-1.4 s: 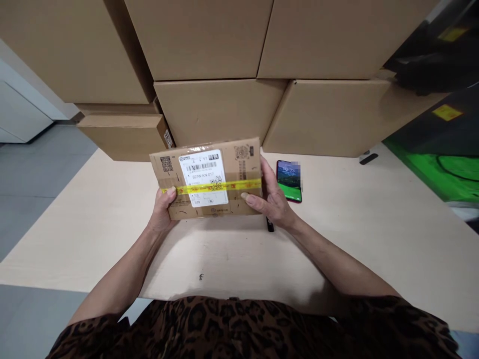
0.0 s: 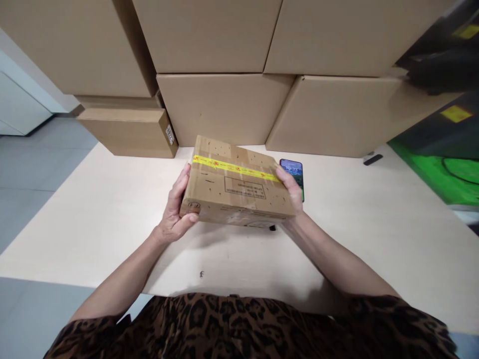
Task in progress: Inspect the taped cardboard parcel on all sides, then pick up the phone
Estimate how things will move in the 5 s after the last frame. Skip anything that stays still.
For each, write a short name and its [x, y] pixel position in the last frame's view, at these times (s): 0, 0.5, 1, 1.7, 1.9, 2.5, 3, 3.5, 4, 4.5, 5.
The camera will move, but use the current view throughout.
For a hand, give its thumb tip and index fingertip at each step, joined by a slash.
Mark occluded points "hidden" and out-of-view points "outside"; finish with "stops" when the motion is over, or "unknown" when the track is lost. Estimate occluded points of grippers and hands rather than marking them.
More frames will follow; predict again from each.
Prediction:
small cardboard parcel with yellow tape: [238, 183] [241, 179] [236, 184] [233, 185] [233, 191] [237, 191] [242, 197] [248, 172] [237, 166] [216, 163] [203, 159]
left hand: [199, 224]/[183, 178] [171, 202]/[191, 167] [197, 209]/[191, 174] [198, 203]/[175, 158] [246, 254]/[236, 179] [250, 259]/[237, 172] [220, 189]/[213, 126] [162, 166]/[202, 147] [205, 179]/[200, 147] [191, 177]/[183, 152] [158, 161]/[181, 167]
right hand: [276, 167]/[264, 158] [275, 175]/[283, 144] [272, 188]/[283, 142] [252, 211]/[272, 152] [244, 232]/[281, 174] [247, 237]/[294, 171] [252, 245]/[304, 177] [269, 207]/[317, 138] unknown

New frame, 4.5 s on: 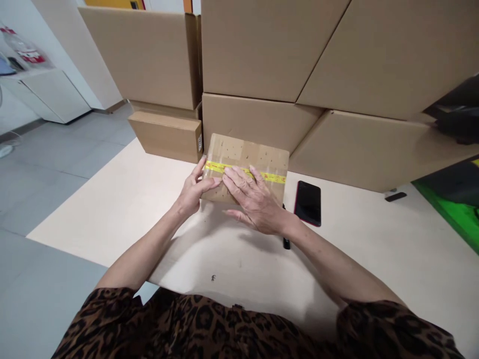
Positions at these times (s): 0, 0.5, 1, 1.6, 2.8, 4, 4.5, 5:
small cardboard parcel with yellow tape: [245, 173] [232, 167] [246, 175] [246, 175] [241, 180] [231, 178] [236, 180] [237, 181]
left hand: [222, 180]/[213, 157] [193, 162]/[209, 171] [185, 162]/[213, 162] [221, 208]/[199, 146] [205, 172]/[200, 148] [239, 215]/[249, 159] [230, 190]/[232, 149] [229, 208]/[236, 159]
right hand: [225, 210]/[220, 175] [249, 203]/[249, 169] [260, 205]/[283, 148] [264, 198]/[271, 150] [265, 181]/[265, 152] [241, 209]/[276, 155] [241, 211]/[275, 155] [247, 211]/[275, 152]

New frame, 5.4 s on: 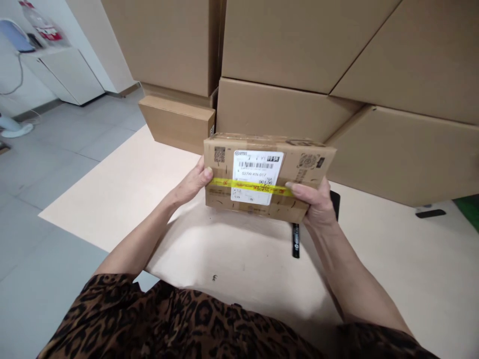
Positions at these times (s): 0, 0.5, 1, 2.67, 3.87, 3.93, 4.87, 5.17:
small cardboard parcel with yellow tape: [263, 177] [249, 162] [260, 165] [293, 201] [276, 172] [278, 172] [273, 168] [252, 163]
left hand: [212, 172]/[223, 151] [218, 166]/[224, 156] [218, 167]/[239, 180] [207, 167]/[218, 141] [230, 186]/[226, 152] [231, 188]/[230, 157] [216, 176]/[221, 157] [209, 170]/[205, 151]
right hand: [285, 188]/[299, 147] [283, 188]/[293, 150] [240, 207]/[259, 170] [311, 248]/[359, 147] unknown

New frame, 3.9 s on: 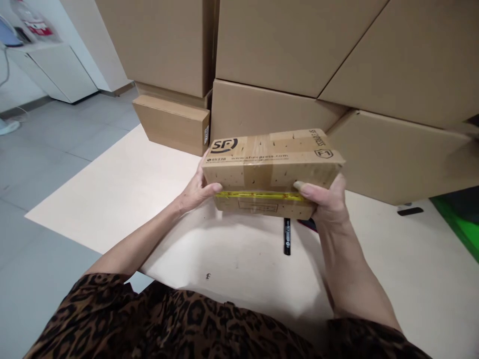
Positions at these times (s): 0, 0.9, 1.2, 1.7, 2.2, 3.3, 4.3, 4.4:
small cardboard parcel with yellow tape: [269, 172] [265, 167] [245, 163] [238, 196] [252, 197] [264, 175] [249, 206] [249, 208]
left hand: [224, 187]/[224, 157] [210, 176]/[215, 157] [203, 170]/[199, 151] [203, 166]/[208, 160] [230, 199]/[234, 172] [221, 188]/[217, 170] [211, 177]/[214, 163] [210, 176]/[215, 163]
right hand: [297, 181]/[303, 151] [300, 168]/[297, 165] [285, 173]/[283, 164] [264, 197]/[258, 163] [276, 178]/[277, 160] [302, 166]/[294, 152] [287, 175]/[284, 159] [286, 174]/[286, 159]

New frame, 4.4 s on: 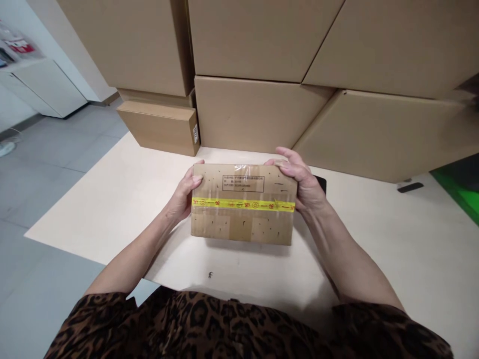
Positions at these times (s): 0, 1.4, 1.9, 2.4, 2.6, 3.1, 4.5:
small cardboard parcel with yellow tape: [243, 203] [238, 165] [242, 174] stops
black marker pen: [284, 228] [284, 228] [287, 221] [298, 197] [259, 190] [246, 181] [265, 240]
left hand: [200, 176]/[205, 162] [208, 175]/[206, 163] [218, 168]/[213, 170] unknown
right hand: [276, 166]/[276, 150] [292, 146]/[281, 153] [291, 224]/[281, 224] [291, 195]/[297, 189] [258, 183]/[264, 182] [231, 178]/[245, 184] [292, 194]/[325, 180]

